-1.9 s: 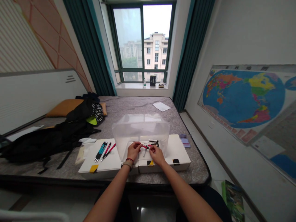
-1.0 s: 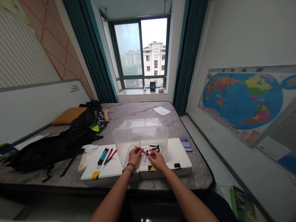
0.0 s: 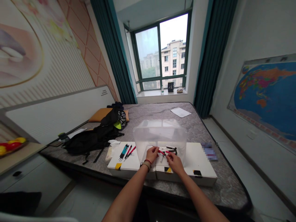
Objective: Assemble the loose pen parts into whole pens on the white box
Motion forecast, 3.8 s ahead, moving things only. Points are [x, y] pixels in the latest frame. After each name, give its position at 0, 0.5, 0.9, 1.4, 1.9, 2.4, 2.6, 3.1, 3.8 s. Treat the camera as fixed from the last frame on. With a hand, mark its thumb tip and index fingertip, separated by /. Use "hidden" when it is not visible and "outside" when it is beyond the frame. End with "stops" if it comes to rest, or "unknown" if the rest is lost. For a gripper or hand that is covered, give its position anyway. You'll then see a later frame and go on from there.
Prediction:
red pen with black grip: [161, 152] [160, 155] [132, 164] [132, 151] [132, 150] [133, 149] [132, 149] [129, 150] [129, 152]
left hand: [159, 148]/[160, 150] [161, 156]/[161, 156] [132, 169]/[134, 164] [133, 153]/[133, 154] [132, 152]/[133, 153] [133, 154]/[132, 154] [131, 153]/[131, 153] [131, 148]/[130, 150] [164, 158]/[160, 156]

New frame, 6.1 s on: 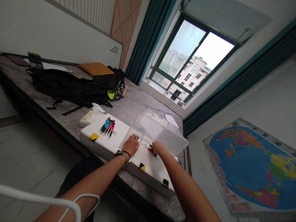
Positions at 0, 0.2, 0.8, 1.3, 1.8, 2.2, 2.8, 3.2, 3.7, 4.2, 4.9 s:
left hand: [138, 142]/[139, 140] [139, 143]/[141, 139] [144, 146]/[142, 144] [143, 145]/[142, 143] [143, 145]/[142, 144] [143, 145]/[142, 144] [142, 145]/[142, 144] [143, 145]/[141, 144] [142, 145]/[141, 144] [142, 146]/[144, 144] [142, 148]/[145, 146]
right hand: [154, 150]/[152, 148] [155, 150]/[154, 147] [145, 143]/[145, 143] [158, 151]/[157, 151] [154, 150]/[155, 150] [156, 151]/[155, 149] [156, 149]/[155, 149] [154, 150]/[154, 150] [153, 146]/[152, 145] [145, 149]/[145, 146] [148, 150]/[147, 147]

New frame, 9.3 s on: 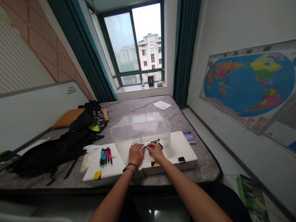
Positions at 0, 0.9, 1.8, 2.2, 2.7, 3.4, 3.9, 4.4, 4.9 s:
right hand: [148, 147]/[148, 146] [156, 140]/[155, 139] [155, 145]/[155, 145] [154, 145]/[153, 144] [143, 145]/[144, 144] [147, 145]/[145, 143] [145, 145]/[145, 145] [145, 133]/[146, 131] [146, 133]/[148, 132]

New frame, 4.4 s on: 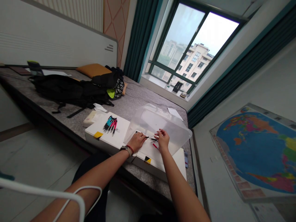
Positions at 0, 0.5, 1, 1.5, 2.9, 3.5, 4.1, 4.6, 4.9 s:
red pen barrel: [155, 146] [155, 146] hidden hidden [158, 140] [158, 140] [159, 139] [162, 142] [162, 143]
right hand: [159, 131]/[160, 130] [161, 131]/[161, 131] [152, 135]/[152, 135] [151, 137]/[151, 137] [161, 141]/[160, 140] [161, 139]/[160, 139] [157, 139]/[158, 138] [161, 143]/[161, 143] [162, 143]/[161, 143]

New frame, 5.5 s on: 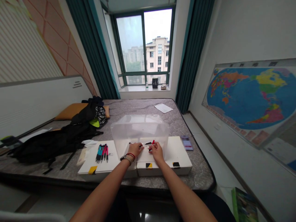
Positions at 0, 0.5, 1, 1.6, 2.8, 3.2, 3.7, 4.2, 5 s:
red pen barrel: [154, 142] [149, 145] [148, 145] [149, 146] [150, 144] [149, 146] [150, 145] [149, 146] [145, 149]
clear pen section with black ends: [140, 147] [141, 139] [141, 140] [142, 140] [142, 138] [143, 140] [139, 140] [136, 145] [139, 149]
left hand: [144, 147]/[142, 147] [145, 140]/[144, 141] [144, 141]/[143, 140] [145, 140]/[145, 140] [145, 140]/[145, 140] [145, 141]/[145, 141] [143, 140]/[143, 139] [136, 146]/[137, 147] [140, 151]/[141, 147]
right hand: [152, 144]/[152, 144] [149, 147]/[148, 143] [149, 147]/[148, 144] [149, 147]/[148, 145] [150, 146]/[149, 143] [149, 147]/[147, 144] [150, 147]/[148, 144] [149, 148]/[147, 145] [147, 151]/[146, 147]

